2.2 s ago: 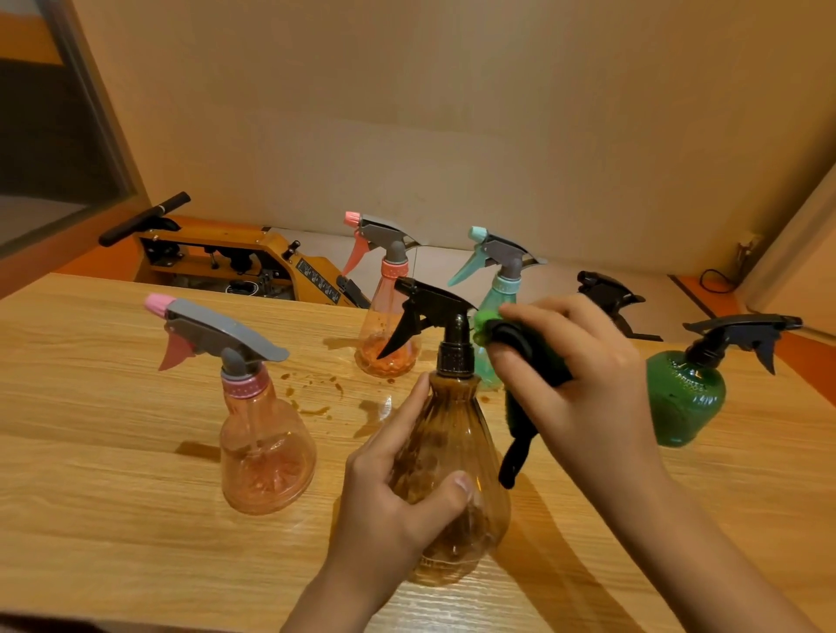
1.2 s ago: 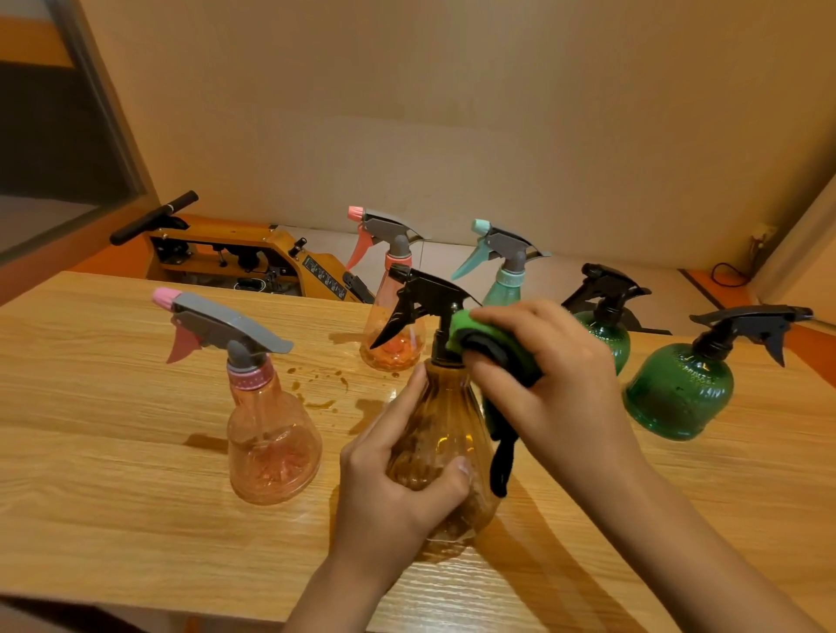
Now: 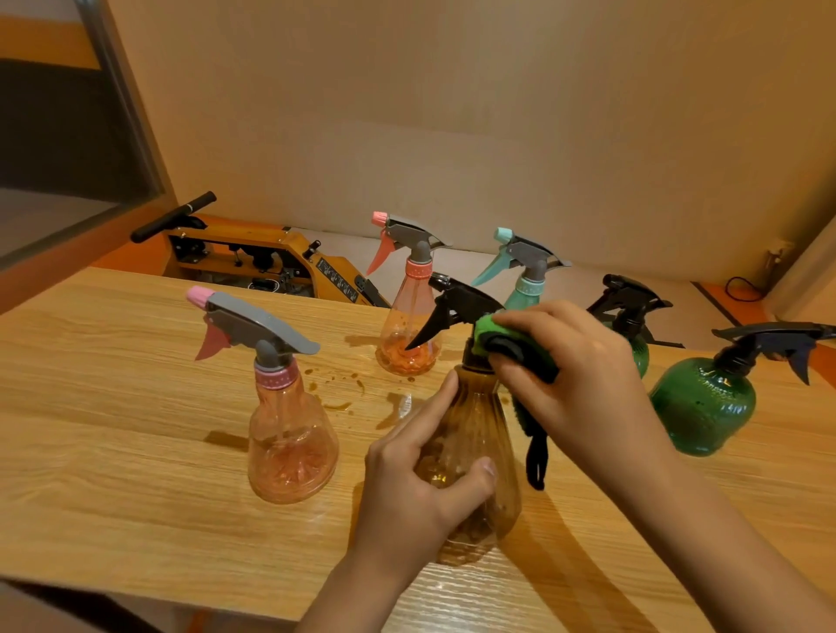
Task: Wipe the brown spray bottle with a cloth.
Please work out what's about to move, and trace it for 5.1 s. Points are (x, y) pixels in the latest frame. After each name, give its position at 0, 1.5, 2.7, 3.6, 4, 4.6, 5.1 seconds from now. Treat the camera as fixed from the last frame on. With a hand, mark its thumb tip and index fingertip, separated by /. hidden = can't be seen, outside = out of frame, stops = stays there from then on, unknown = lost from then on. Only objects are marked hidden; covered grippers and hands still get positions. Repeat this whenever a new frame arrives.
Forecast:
brown spray bottle with black trigger: (470, 433) (493, 437) stops
green and black cloth: (521, 362) (520, 322) (498, 339) (549, 336) (552, 351) (564, 379) (558, 397)
left hand: (490, 467)/(464, 374) (511, 468)/(480, 376) (517, 470)/(510, 415) (514, 469)/(488, 377) (513, 472)/(487, 378) (513, 477)/(488, 381) (523, 480)/(489, 380)
right hand: (498, 360)/(494, 317) (498, 317)/(494, 278) (480, 337)/(469, 301) (533, 338)/(516, 297) (532, 345)/(526, 305) (547, 370)/(550, 330) (532, 381)/(538, 346)

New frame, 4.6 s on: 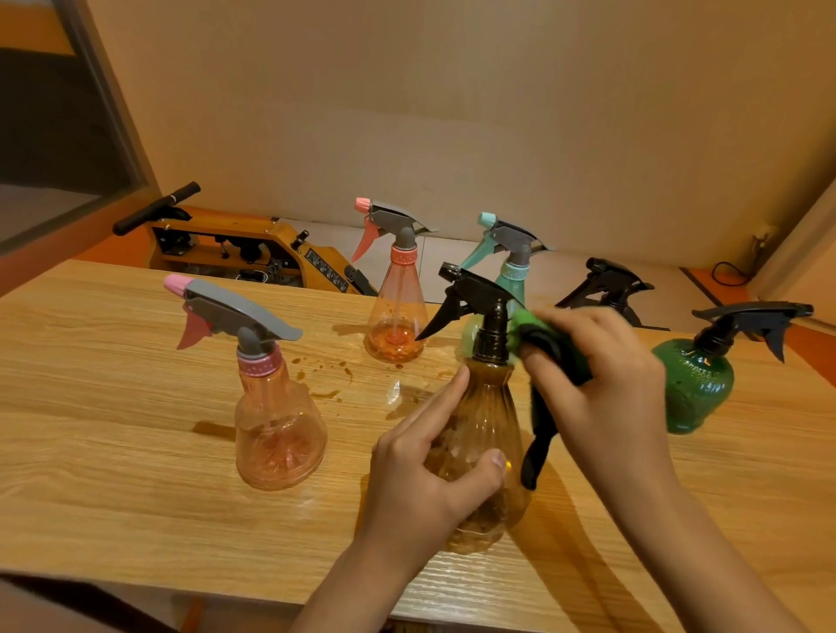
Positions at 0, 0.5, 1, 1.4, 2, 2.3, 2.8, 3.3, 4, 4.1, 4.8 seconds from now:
brown spray bottle with black trigger: (482, 423) (481, 422) (503, 435) (504, 439) (501, 438) (479, 438) (469, 436) (476, 436) (484, 437) stops
green and black cloth: (546, 360) (540, 378) (560, 393) (561, 397) (553, 396) (589, 370) (563, 352) (572, 324) (574, 350) (564, 355) (564, 371)
left hand: (497, 457)/(471, 364) (506, 459)/(473, 363) (494, 463)/(490, 383) (489, 451)/(500, 385) (507, 483)/(492, 376) (495, 476)/(468, 370) (495, 467)/(457, 371) (501, 469)/(466, 376) (505, 467)/(472, 372) stops
right hand: (530, 352)/(532, 313) (515, 363)/(520, 328) (541, 372)/(547, 344) (546, 379)/(541, 356) (541, 382)/(537, 352) (557, 353)/(568, 312) (520, 351)/(513, 303) (533, 317)/(531, 272) (529, 341)/(524, 310) (522, 346)/(516, 317) (523, 363)/(515, 333)

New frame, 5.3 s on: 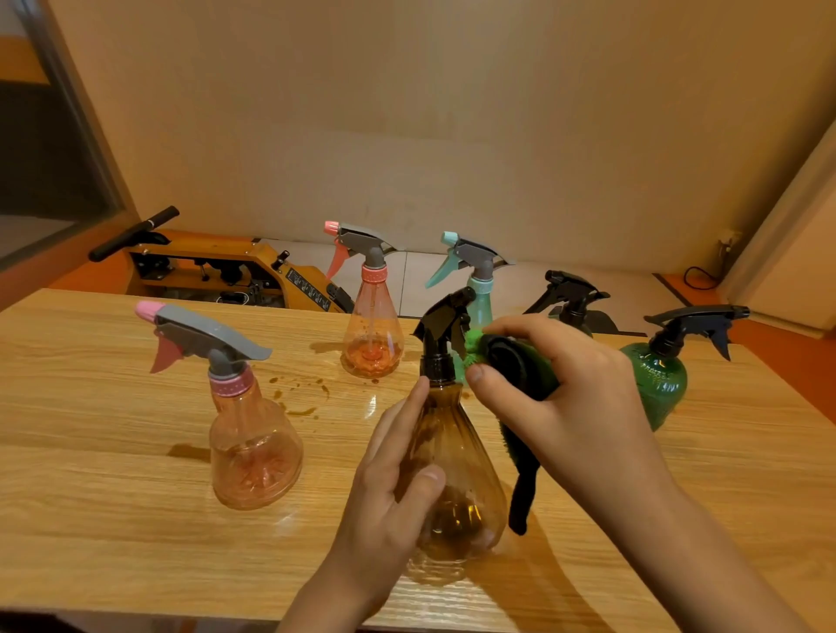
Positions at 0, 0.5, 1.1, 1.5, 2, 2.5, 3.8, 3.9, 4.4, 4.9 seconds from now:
brown spray bottle with black trigger: (447, 444) (440, 453) (442, 455) (447, 464) (440, 462) (437, 462) (434, 461) (435, 465) stops
green and black cloth: (519, 375) (529, 372) (536, 375) (523, 368) (519, 389) (510, 388) (522, 362) (512, 345) (500, 349) (491, 338)
left hand: (446, 464)/(433, 376) (447, 482)/(406, 375) (459, 489)/(418, 375) (451, 496)/(432, 384) (449, 492)/(420, 380) (452, 497)/(419, 385) (456, 489)/(412, 382) (457, 488)/(416, 381) (452, 485)/(416, 382) (453, 481)/(416, 380)
right hand: (473, 369)/(480, 336) (486, 363)/(488, 335) (500, 364)/(502, 337) (497, 358)/(495, 328) (494, 386)/(492, 349) (484, 386)/(481, 352) (492, 351)/(486, 324) (487, 333)/(485, 303) (477, 337)/(481, 308) (466, 329)/(468, 300)

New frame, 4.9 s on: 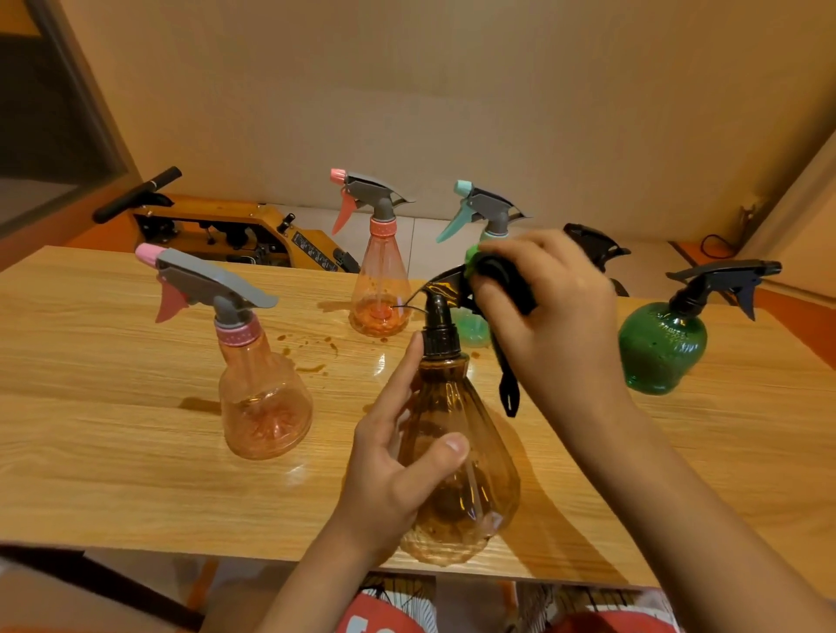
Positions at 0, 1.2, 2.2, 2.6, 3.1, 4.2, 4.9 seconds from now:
brown spray bottle with black trigger: (451, 418) (449, 414) (456, 415) (449, 409) (455, 410) (467, 414) (473, 414)
green and black cloth: (507, 288) (478, 312) (520, 313) (511, 320) (473, 328) (580, 277) (554, 299)
left hand: (464, 432)/(427, 332) (465, 428)/(428, 330) (470, 432)/(435, 332) (467, 427)/(427, 329) (476, 429)/(436, 333) (482, 446)/(458, 358) (486, 446)/(469, 362)
right hand: (481, 279)/(483, 249) (450, 297)/(447, 272) (494, 302)/(495, 275) (489, 309)/(487, 278) (451, 323)/(444, 288) (544, 264)/(525, 238) (509, 287)/(495, 271)

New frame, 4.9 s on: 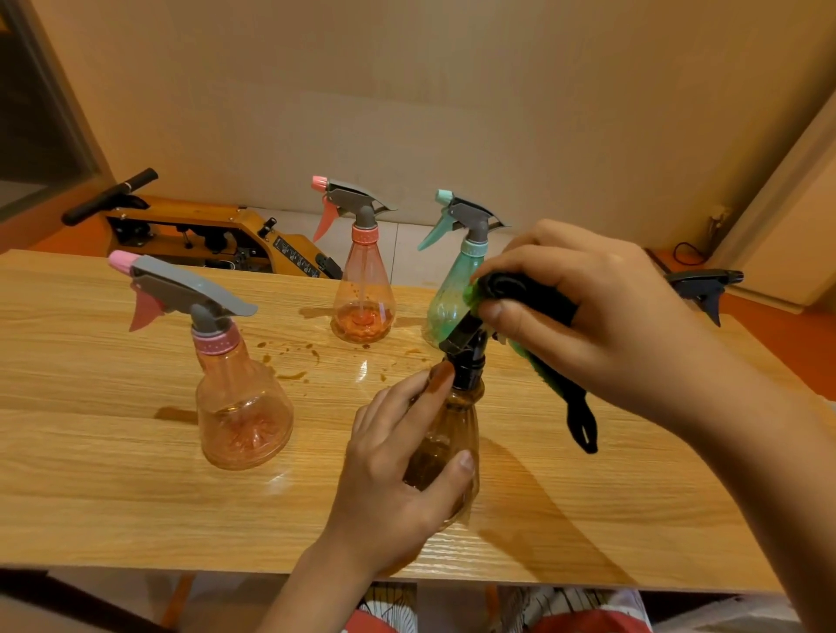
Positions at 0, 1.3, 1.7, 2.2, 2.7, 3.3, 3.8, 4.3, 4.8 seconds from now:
brown spray bottle with black trigger: (453, 420) (454, 419) (455, 418) (438, 418) (428, 413) (422, 413) (421, 413) (439, 408) (460, 422)
green and black cloth: (530, 308) (517, 332) (529, 319) (502, 382) (486, 401) (490, 413) (496, 434) (502, 400) (520, 403)
left hand: (466, 451)/(449, 369) (463, 447)/(449, 364) (465, 442)/(443, 358) (452, 430)/(421, 342) (436, 421)/(409, 340) (421, 414)/(395, 338) (427, 415)/(403, 340) (454, 404)/(421, 325) (468, 444)/(446, 343)
right hand: (488, 296)/(474, 279) (480, 327)/(458, 285) (495, 307)/(480, 267) (470, 372)/(464, 340) (453, 388)/(444, 357) (456, 403)/(440, 378) (461, 426)/(444, 401) (474, 389)/(464, 361) (492, 390)/(488, 363)

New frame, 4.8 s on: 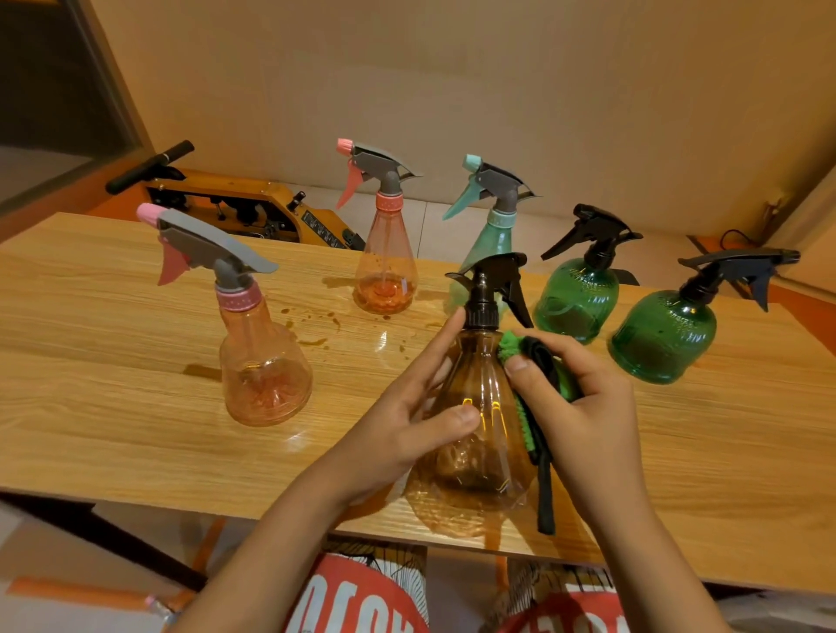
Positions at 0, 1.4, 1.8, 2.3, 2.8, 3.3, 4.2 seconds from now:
brown spray bottle with black trigger: (475, 392) (455, 386) (455, 385) (457, 377) (466, 382) (466, 396) (461, 399)
green and black cloth: (539, 377) (519, 382) (518, 380) (532, 405) (525, 375) (538, 383) (530, 389)
left hand: (483, 414)/(466, 312) (460, 390)/(444, 310) (458, 386)/(440, 309) (461, 381)/(448, 305) (468, 385)/(461, 311) (463, 417)/(466, 324) (454, 423)/(459, 327)
right hand: (511, 362)/(509, 334) (488, 372)/(479, 339) (487, 371)/(475, 338) (492, 394)/(478, 357) (494, 364)/(488, 330) (505, 366)/(508, 333) (496, 376)/(497, 348)

